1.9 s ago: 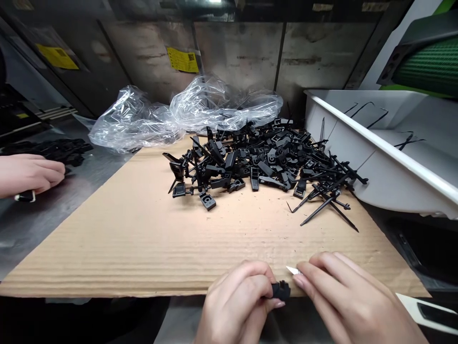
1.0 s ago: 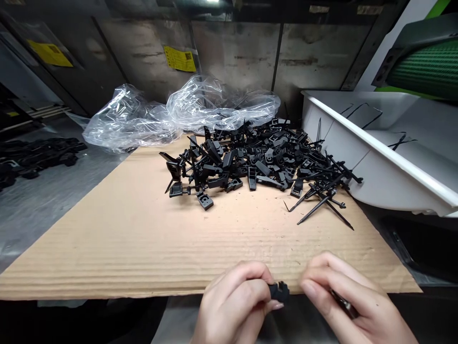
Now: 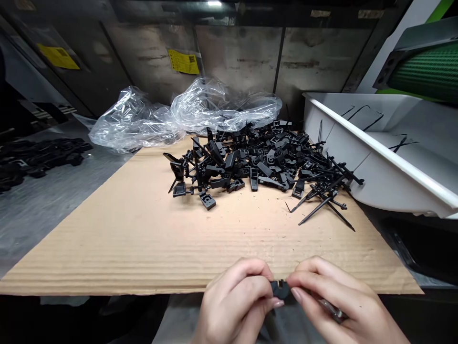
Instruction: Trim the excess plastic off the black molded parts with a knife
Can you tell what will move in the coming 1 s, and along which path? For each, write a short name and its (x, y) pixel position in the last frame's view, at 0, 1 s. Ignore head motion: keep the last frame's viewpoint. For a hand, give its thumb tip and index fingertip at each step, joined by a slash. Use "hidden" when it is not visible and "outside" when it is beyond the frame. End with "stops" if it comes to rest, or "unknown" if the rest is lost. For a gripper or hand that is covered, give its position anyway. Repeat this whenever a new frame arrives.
white trimming knife: (332, 310) (326, 291)
left hand: (273, 296)/(273, 312) (277, 295)/(283, 300)
right hand: (301, 293)/(286, 297) (286, 283)/(276, 294)

